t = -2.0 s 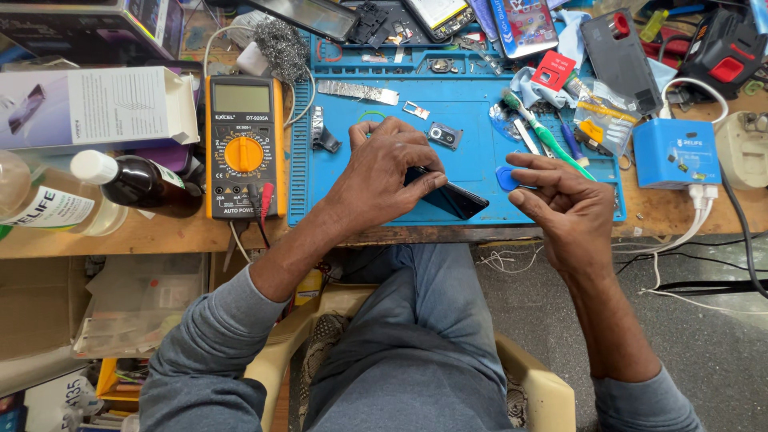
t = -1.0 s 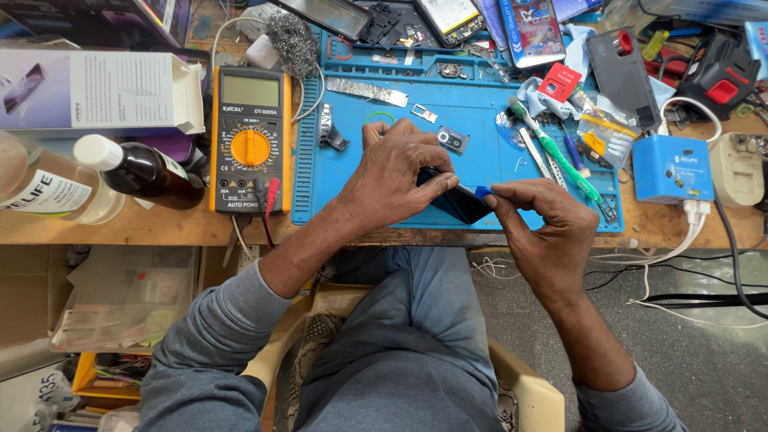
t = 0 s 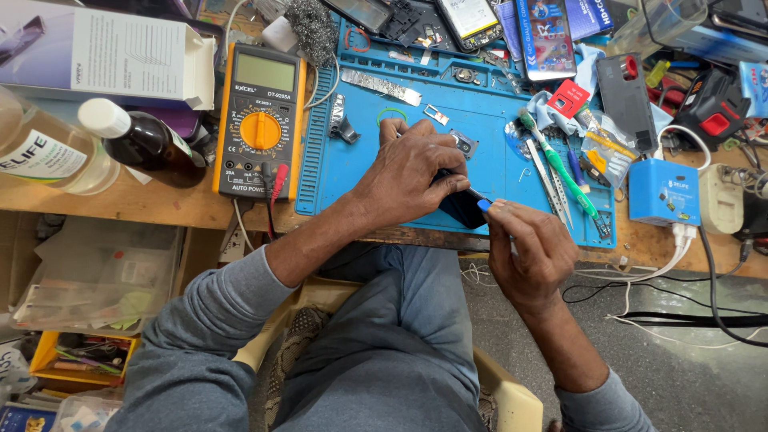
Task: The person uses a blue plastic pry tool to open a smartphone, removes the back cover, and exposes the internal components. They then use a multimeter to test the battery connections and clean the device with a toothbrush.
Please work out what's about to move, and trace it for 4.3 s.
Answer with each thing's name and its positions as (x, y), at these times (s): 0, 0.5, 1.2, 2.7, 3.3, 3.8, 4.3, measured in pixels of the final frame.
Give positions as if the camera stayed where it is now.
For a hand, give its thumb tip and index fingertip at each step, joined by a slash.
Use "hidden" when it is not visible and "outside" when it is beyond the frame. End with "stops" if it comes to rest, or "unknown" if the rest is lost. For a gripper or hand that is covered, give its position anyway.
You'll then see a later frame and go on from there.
black smartphone body: (456, 202) (459, 204) (464, 205) (461, 177) (444, 144) (426, 142) (430, 147)
blue plastic pry pick: (485, 204) (490, 197) (519, 186) hidden (518, 189) stops
black phone inner back frame: hidden hidden hidden (465, 176) (450, 145) (464, 119) (566, 133)
left hand: (468, 186)/(457, 183) (468, 186)/(459, 184) (462, 193)/(455, 189) (372, 157)/(386, 94) (413, 173)/(433, 131) (394, 153)/(411, 126) (402, 152)/(420, 126)
right hand: (488, 211)/(497, 209) (496, 206)/(501, 194) (530, 186)/(531, 171) (517, 190)/(506, 164) (431, 196)/(492, 126) (452, 191)/(485, 130) (538, 159)/(584, 110)

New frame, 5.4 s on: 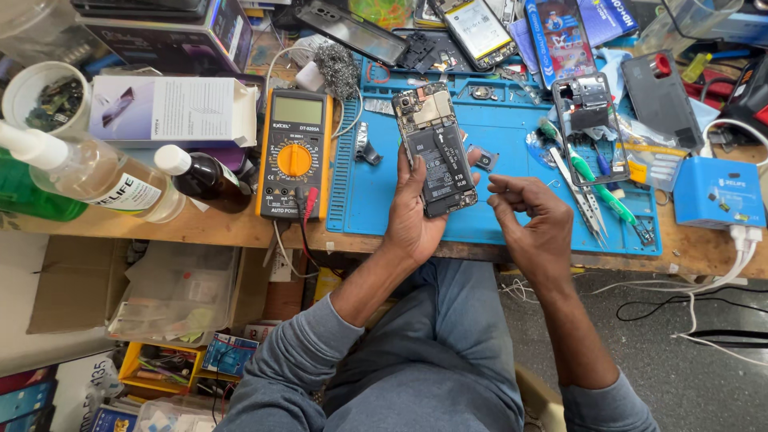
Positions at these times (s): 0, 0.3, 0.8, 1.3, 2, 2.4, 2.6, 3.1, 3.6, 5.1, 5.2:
black smartphone body: (434, 149) (403, 154) (352, 211) (389, 219) (517, 173) (494, 185) (491, 186) (479, 193) (479, 196) (527, 164) (553, 159)
small camera lens cover: (482, 158) (482, 158) (483, 151) (482, 137) stops
purple-blue HD+COMBO packet: (600, 24) (600, 24) (600, 24) (600, 24) (600, 24) (600, 24) (600, 24) (610, 21) (635, 34) hidden (448, 68)
left hand: (417, 156)/(428, 130) (383, 156)/(393, 117) (348, 218)/(341, 174) (366, 225)/(390, 197) (249, 124)/(244, 78) outside outside (632, 24)/outside (661, 71)/(733, 5) unknown
right hand: (490, 197)/(493, 173) (495, 196)/(514, 153) (487, 161)/(490, 142) (474, 200)/(473, 180) (543, 173)/(543, 162) (529, 199)/(523, 185) (525, 204)/(515, 189) (515, 209)/(503, 195) (510, 210)/(498, 196) (555, 193)/(558, 175) (578, 192)/(582, 175)

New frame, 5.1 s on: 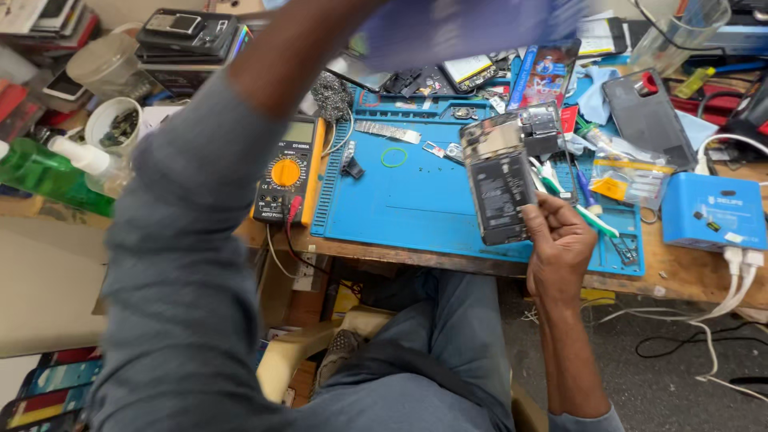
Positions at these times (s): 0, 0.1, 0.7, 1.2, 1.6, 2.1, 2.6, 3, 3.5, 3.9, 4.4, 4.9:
black smartphone body: (500, 179) (525, 174) (509, 224) (439, 216) (431, 217) (434, 216) (437, 218) (435, 217) (439, 231) (438, 233) (434, 226) (423, 221)
purple-blue HD+COMBO packet: hidden (401, 92) (438, 223) (424, 216) (424, 208) stops
right hand: (528, 208)/(532, 190) (550, 207)/(555, 191) (557, 234)/(548, 220) (475, 206)/(469, 198) (464, 213)/(459, 197) (508, 209)/(500, 181) (503, 235)/(506, 199) (497, 235)/(514, 203) (494, 224)/(493, 213) (495, 228)/(495, 210) (483, 234)/(494, 215) (442, 218)/(427, 188)

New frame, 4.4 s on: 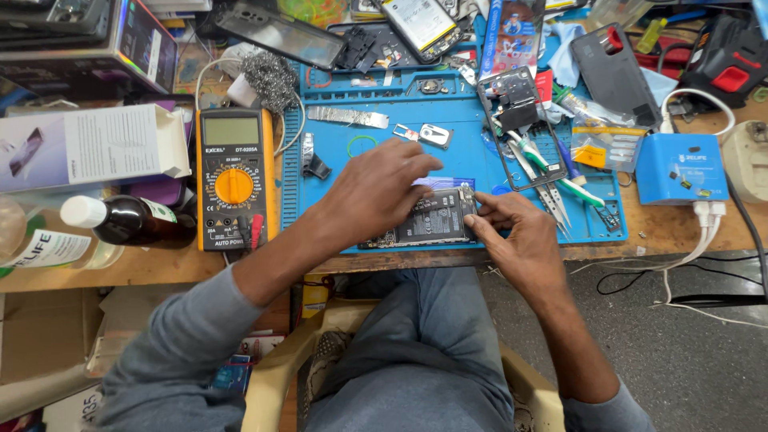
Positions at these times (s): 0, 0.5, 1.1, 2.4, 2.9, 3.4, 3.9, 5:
small black speaker module: hidden hidden hidden hidden (468, 219) (516, 218) hidden (511, 219)
left hand: (427, 195)/(434, 169) (389, 258)/(371, 178) (391, 256)/(377, 185) (434, 252)/(439, 191) (435, 251)/(443, 196) (439, 251)/(443, 193) (423, 224)/(423, 190) (435, 252)/(442, 197)
right hand: (471, 219)/(477, 197) (430, 212)/(410, 182) (427, 210)/(402, 184) (471, 245)/(480, 189) (471, 247)/(448, 169) (515, 206)/(515, 169) (477, 224)/(479, 208) (590, 204)/(593, 188)

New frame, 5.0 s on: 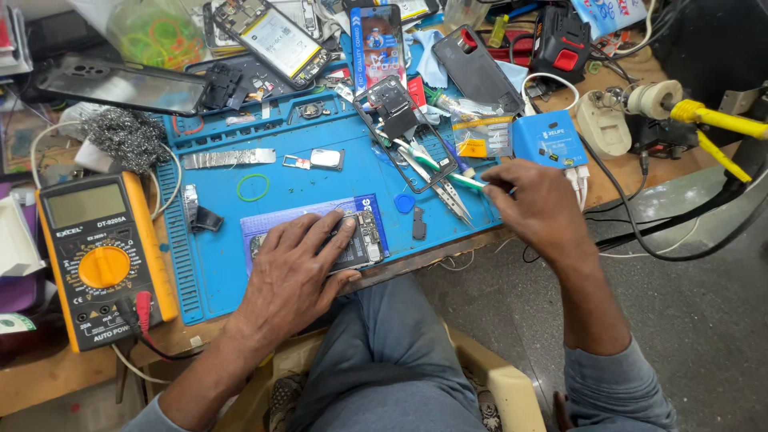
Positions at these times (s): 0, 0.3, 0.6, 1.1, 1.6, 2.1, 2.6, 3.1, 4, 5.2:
black smartphone body: (319, 245) (320, 243) (321, 246) (321, 247) (320, 249) (318, 248) (318, 248) (308, 238) (287, 243) (282, 245)
purple-blue HD+COMBO packet: (313, 234) (313, 234) (313, 234) (313, 234) (313, 234) (313, 234) (313, 234) (318, 240) (312, 250) (312, 250)
small black speaker module: (419, 223) (419, 223) (419, 223) (419, 223) (419, 223) (419, 226) (420, 230) (422, 224) (400, 234) (400, 234)
perforated metal tweezers: (449, 190) (447, 185) (451, 192) (512, 210) (521, 214) (477, 169) (477, 178) stops
left hand: (354, 275)/(348, 219) (356, 272)/(348, 220) (357, 272)/(348, 220) (357, 273)/(348, 218) (356, 275)/(343, 216) (422, 233)/(424, 223) (409, 221)/(405, 211) (353, 258)/(345, 193) (326, 267)/(313, 199) (144, 282)/(109, 255)
right hand: (484, 192)/(483, 177) (459, 205)/(461, 185) (464, 209)/(463, 184) (549, 234)/(532, 207) (503, 246)/(513, 197) (489, 197)/(498, 168) (439, 227)/(433, 212) (439, 232)/(434, 215) (434, 239)/(427, 219) (190, 316)/(176, 296)

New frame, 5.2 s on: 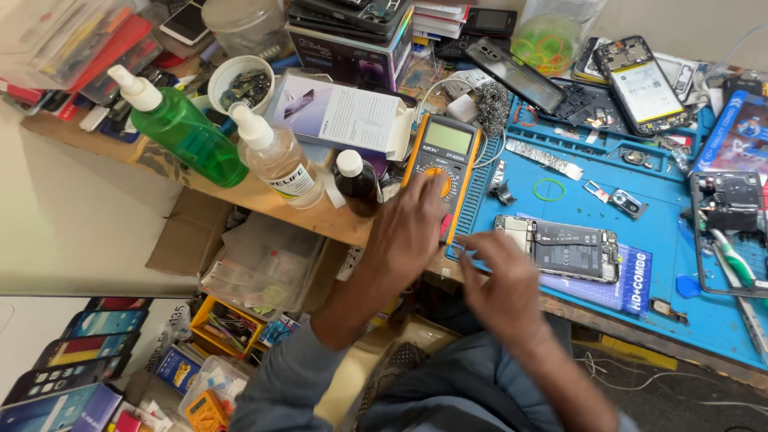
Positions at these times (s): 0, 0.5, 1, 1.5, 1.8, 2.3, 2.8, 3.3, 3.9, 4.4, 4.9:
multimeter probe with red lead: hidden hidden hidden hidden hidden (458, 378) outside (588, 411) outside outside (761, 366)
multimeter probe with black lead: hidden hidden hidden hidden hidden hidden hidden (604, 413) (529, 277) (657, 291) (654, 300)
left hand: (444, 208)/(440, 178) (434, 185)/(423, 173) (432, 184)/(429, 173) (402, 315)/(404, 308) (416, 332)/(407, 293) (466, 406)/(507, 355) outside/(587, 373) (620, 430)/(626, 431) (562, 291)/(562, 263) (669, 306)/(679, 295) (672, 313)/(676, 293)
right hand: (455, 251)/(459, 231) (427, 278)/(440, 236) (428, 278)/(437, 237) (452, 327)/(448, 308) (413, 325)/(403, 307) (453, 388)/(446, 364) outside outside/(670, 402) outside (724, 333)/(733, 333) (704, 330)/(717, 333)

